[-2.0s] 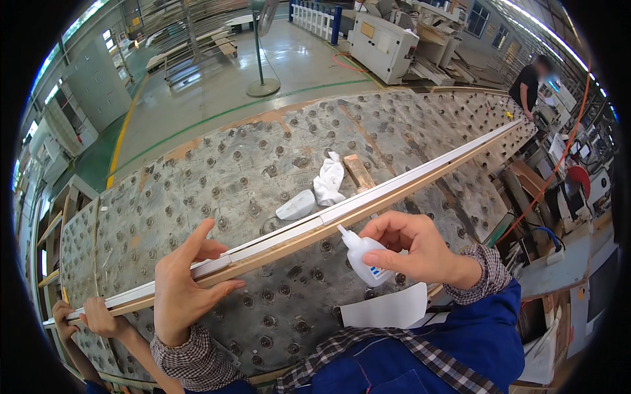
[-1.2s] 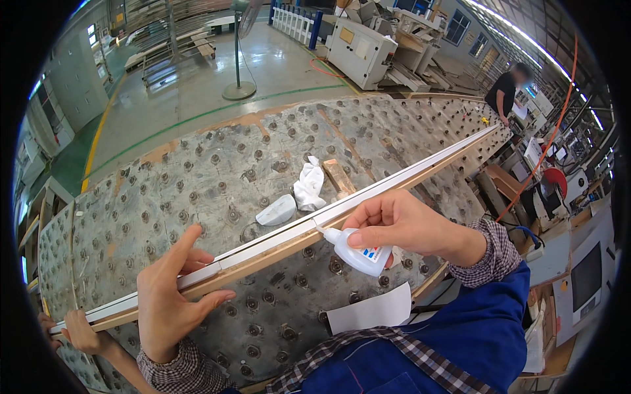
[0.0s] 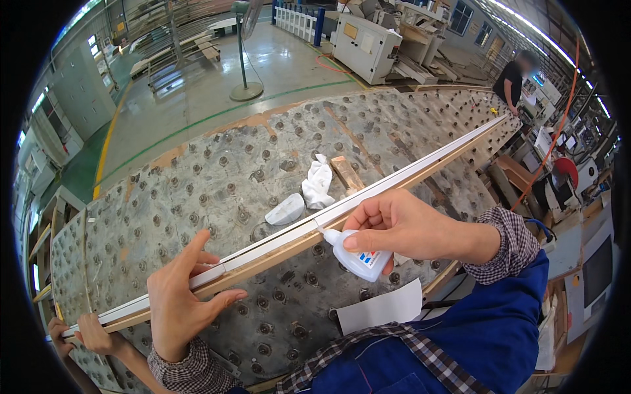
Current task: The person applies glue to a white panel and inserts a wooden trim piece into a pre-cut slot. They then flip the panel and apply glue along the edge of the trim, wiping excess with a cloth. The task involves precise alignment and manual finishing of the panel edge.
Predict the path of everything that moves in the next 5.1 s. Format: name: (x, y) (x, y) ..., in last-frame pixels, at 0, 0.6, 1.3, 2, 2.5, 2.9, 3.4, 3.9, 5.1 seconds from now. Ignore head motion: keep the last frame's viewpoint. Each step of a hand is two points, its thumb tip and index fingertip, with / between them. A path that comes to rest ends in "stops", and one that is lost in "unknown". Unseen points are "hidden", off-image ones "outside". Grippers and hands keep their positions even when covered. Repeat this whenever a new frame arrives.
white plastic glue bottle: (359, 254) (360, 252) (359, 245) (363, 241) (382, 231) (368, 237) (421, 193) (414, 179) (418, 177)
crumpled white cloth: (317, 183) (317, 183) (317, 183) (317, 183) (317, 183) (317, 183) (316, 183) (313, 186) (295, 145)
left hand: (245, 295)/(206, 232) (243, 295)/(203, 229) (241, 295)/(201, 230) (244, 293)/(204, 227) (204, 363)/(189, 359) (164, 358)/(163, 350) (296, 201)/(305, 189) (280, 195)/(283, 192) (277, 121)/(272, 124)
right hand: (344, 243)/(348, 244) (356, 246)/(346, 235) (349, 238)/(340, 231) (352, 232)/(345, 230) (376, 225)/(367, 214) (371, 227)/(352, 211) (425, 198)/(418, 171) (420, 180)/(412, 158) (423, 181)/(417, 158)

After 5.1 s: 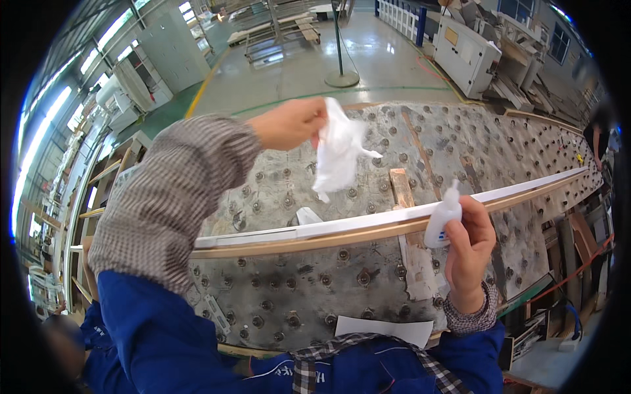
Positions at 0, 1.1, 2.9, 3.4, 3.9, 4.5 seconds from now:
white plastic glue bottle: (444, 220) (352, 236) (368, 209) (373, 203) (377, 200) (382, 192)
crumpled white cloth: (338, 150) (262, 220) (303, 242) (298, 231) (295, 227) (315, 226)
left hand: (321, 123)/(318, 125) (258, 215)/(243, 208) (289, 242)/(304, 232) (281, 250)/(291, 231) (275, 240)/(281, 216) (321, 251)/(323, 227)
right hand: (446, 227)/(451, 197) (346, 234)/(338, 219) (365, 201)/(351, 187) (371, 194)/(356, 178) (376, 192)/(361, 174) (387, 183)/(374, 165)

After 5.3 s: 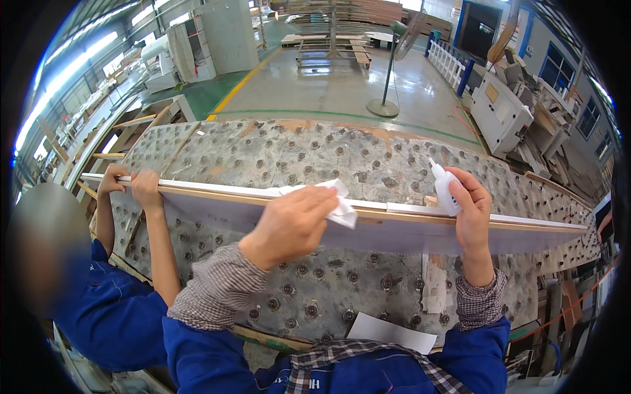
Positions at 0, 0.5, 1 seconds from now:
crumpled white cloth: (330, 202) (292, 199) (303, 208)
left hand: (321, 211)/(337, 197) (271, 198)/(285, 188) (304, 201)/(303, 194)

